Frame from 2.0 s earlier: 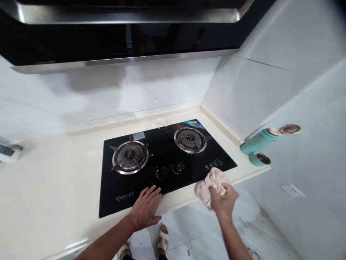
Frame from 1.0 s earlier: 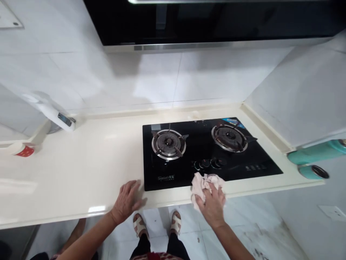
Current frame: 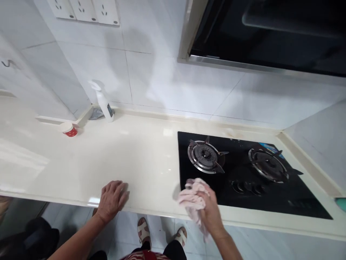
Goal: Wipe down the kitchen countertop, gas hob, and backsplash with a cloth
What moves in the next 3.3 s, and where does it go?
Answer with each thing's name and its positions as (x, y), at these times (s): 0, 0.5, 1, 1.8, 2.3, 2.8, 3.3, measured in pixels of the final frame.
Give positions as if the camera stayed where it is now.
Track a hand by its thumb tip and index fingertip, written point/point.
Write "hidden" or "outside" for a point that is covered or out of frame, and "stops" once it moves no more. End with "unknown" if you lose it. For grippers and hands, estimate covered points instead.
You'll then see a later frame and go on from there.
pale pink cloth: (195, 200) (145, 194) (165, 166) (101, 154) (100, 192) (116, 155) (139, 166)
left hand: (126, 193)/(126, 185) (127, 201)/(125, 187) (126, 200)/(123, 187) (128, 201)/(119, 187) (117, 191)/(101, 180) (123, 154)/(120, 147) (153, 177)/(148, 164)
right hand: (199, 202)/(195, 193) (135, 208)/(132, 202) (161, 169)/(163, 160) (94, 163)/(90, 156) (115, 176)/(111, 167) (147, 171)/(150, 162) (155, 166)/(157, 158)

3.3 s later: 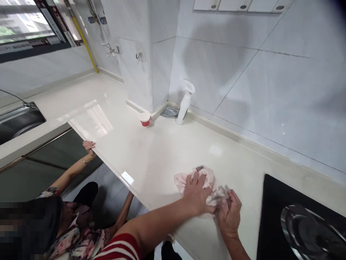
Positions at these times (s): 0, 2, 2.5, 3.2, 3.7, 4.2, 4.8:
pale pink cloth: (198, 185) (147, 206) (166, 221) (205, 251) (216, 251) outside (161, 189)
left hand: (215, 212)/(211, 190) (151, 207)/(137, 202) unknown
right hand: (223, 201)/(227, 190) (215, 206)/(215, 196) outside/(255, 243) outside/(255, 245) outside/(256, 246) outside/(269, 250) outside/(258, 251)

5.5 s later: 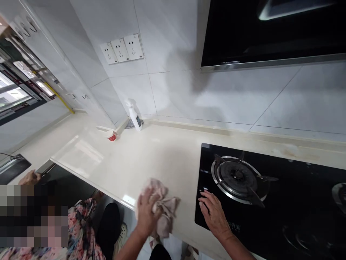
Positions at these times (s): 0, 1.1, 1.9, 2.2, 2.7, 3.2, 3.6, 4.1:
pale pink cloth: (159, 206) (192, 169) (196, 163) (198, 188) (199, 197) (262, 227) (176, 199) (235, 232)
left hand: (158, 208)/(160, 197) (195, 171)/(197, 168) (200, 171)/(205, 167) (200, 207)/(209, 200) (166, 175)/(169, 168) stops
right hand: (200, 203)/(198, 200) (211, 214)/(208, 200) (211, 213)/(209, 200) (217, 216)/(222, 206) (184, 194)/(187, 187) (252, 212)/(258, 212) (164, 201)/(167, 196) (264, 233)/(260, 234)

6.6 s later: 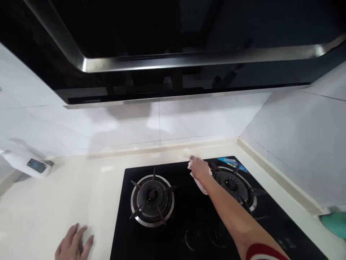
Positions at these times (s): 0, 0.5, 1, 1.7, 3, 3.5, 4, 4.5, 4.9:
pale pink cloth: (198, 173) (183, 180) (186, 182) (192, 184) (199, 169) (160, 170) (190, 197) (180, 227) (204, 207)
right hand: (191, 166)/(192, 160) (177, 178)/(175, 172) unknown

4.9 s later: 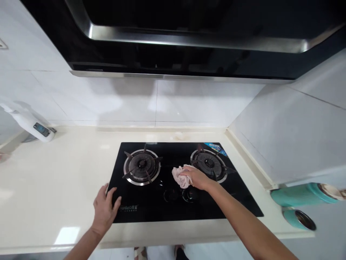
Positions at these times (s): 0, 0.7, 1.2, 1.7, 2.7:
pale pink cloth: (183, 176) (210, 205) (207, 207) (203, 212) (234, 166)
left hand: (117, 196)/(114, 189) (128, 197)/(124, 192) stops
right hand: (189, 182)/(178, 177) (210, 213)/(202, 206) (211, 213)/(203, 205) (208, 219)/(201, 209) (236, 166)/(230, 161)

